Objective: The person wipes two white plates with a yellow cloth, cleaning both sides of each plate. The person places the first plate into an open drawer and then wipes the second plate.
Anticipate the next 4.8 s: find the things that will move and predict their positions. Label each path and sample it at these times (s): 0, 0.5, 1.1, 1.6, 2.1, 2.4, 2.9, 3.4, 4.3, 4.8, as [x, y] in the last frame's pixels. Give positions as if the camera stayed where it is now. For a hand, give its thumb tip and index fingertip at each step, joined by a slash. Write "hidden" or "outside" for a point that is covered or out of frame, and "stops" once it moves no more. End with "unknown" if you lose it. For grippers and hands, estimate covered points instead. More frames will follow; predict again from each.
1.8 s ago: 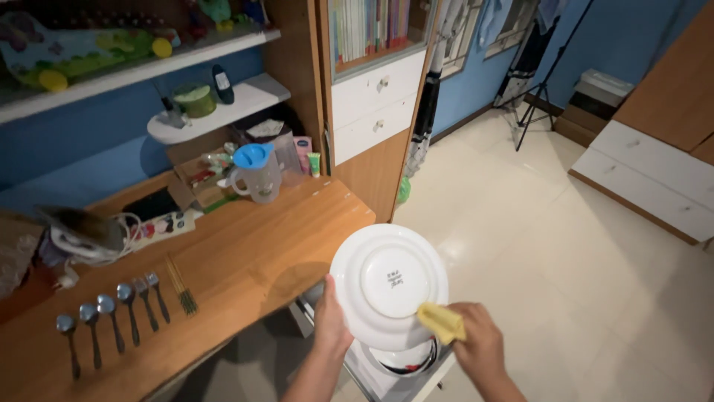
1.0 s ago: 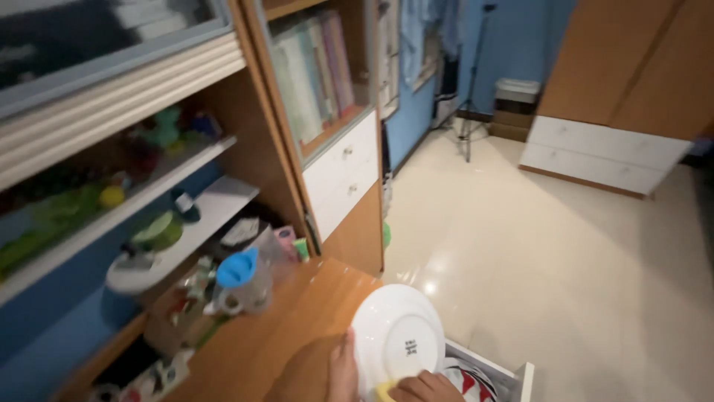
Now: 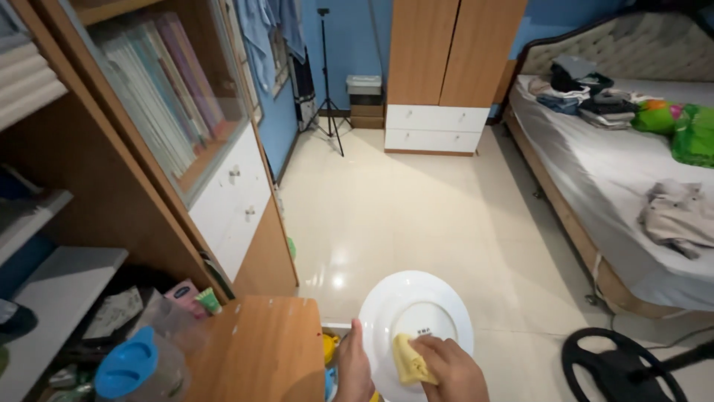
white plate with red and black pattern: [415, 333] [434, 333] [439, 326] [443, 337] [462, 358] [446, 377] [433, 333] [422, 352] [418, 342] [400, 346]
yellow cloth: [411, 360] [456, 324] [479, 314] [496, 368] [507, 338] [485, 340] [495, 314] [491, 325] [380, 365] [437, 359]
left hand: [355, 321]/[374, 323] [375, 314]/[391, 319] [383, 321]/[398, 319] [409, 332]/[407, 325] outside/[492, 392] outside [380, 335]/[382, 309] [356, 335]/[386, 325] [361, 332]/[395, 330] [343, 332]/[375, 322]
right hand: [422, 369]/[414, 340] [466, 338]/[461, 310] [491, 327]/[481, 306] [498, 371]/[483, 362] [499, 326]/[477, 332] [479, 360]/[462, 357] [477, 335]/[469, 308] [497, 325]/[453, 315] [391, 372]/[382, 347] [452, 364]/[434, 345]

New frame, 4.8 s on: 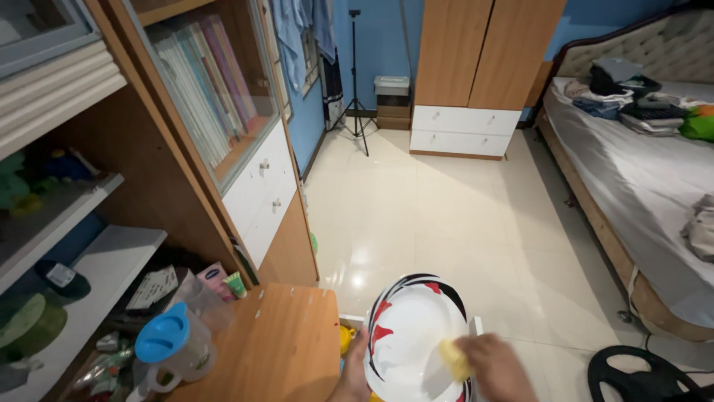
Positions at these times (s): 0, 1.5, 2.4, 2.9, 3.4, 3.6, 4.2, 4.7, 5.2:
white plate with red and black pattern: [417, 341] [501, 331] [436, 338] [425, 352] [424, 364] [436, 369] [490, 369] [512, 367] [495, 349]
yellow cloth: [454, 360] [533, 309] [431, 384] [404, 361] [405, 334] [414, 337] [456, 353] [487, 361] outside
left hand: [363, 323]/[394, 317] [449, 328]/[472, 315] [382, 346]/[403, 325] [363, 347]/[396, 335] [361, 350]/[391, 337] [369, 354]/[399, 337] [425, 358]/[442, 342] [448, 358]/[469, 342] [440, 354]/[452, 335]
right hand: [469, 365]/[452, 345] [553, 323]/[537, 300] [455, 382]/[430, 364] [423, 365]/[411, 342] [419, 338]/[412, 319] [427, 348]/[422, 324] [471, 357]/[466, 330] [503, 367]/[487, 343] outside

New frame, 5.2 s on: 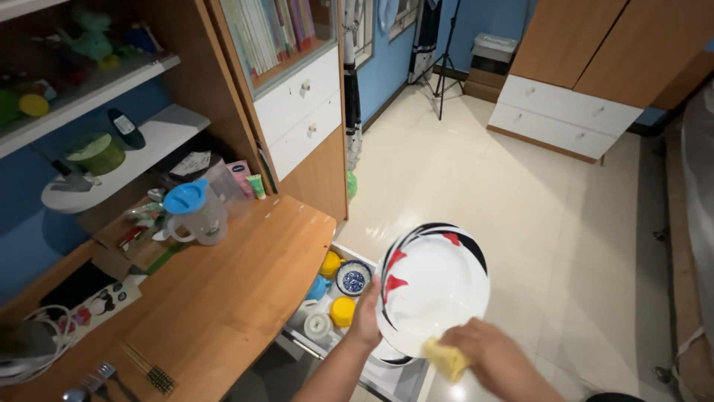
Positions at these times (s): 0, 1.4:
white plate with red and black pattern: [432, 290] [60, 375]
yellow cloth: [445, 357] [250, 281]
left hand: [377, 274]/[401, 267] outside/[2, 393]
right hand: [455, 350]/[437, 344] [258, 287]/[257, 273]

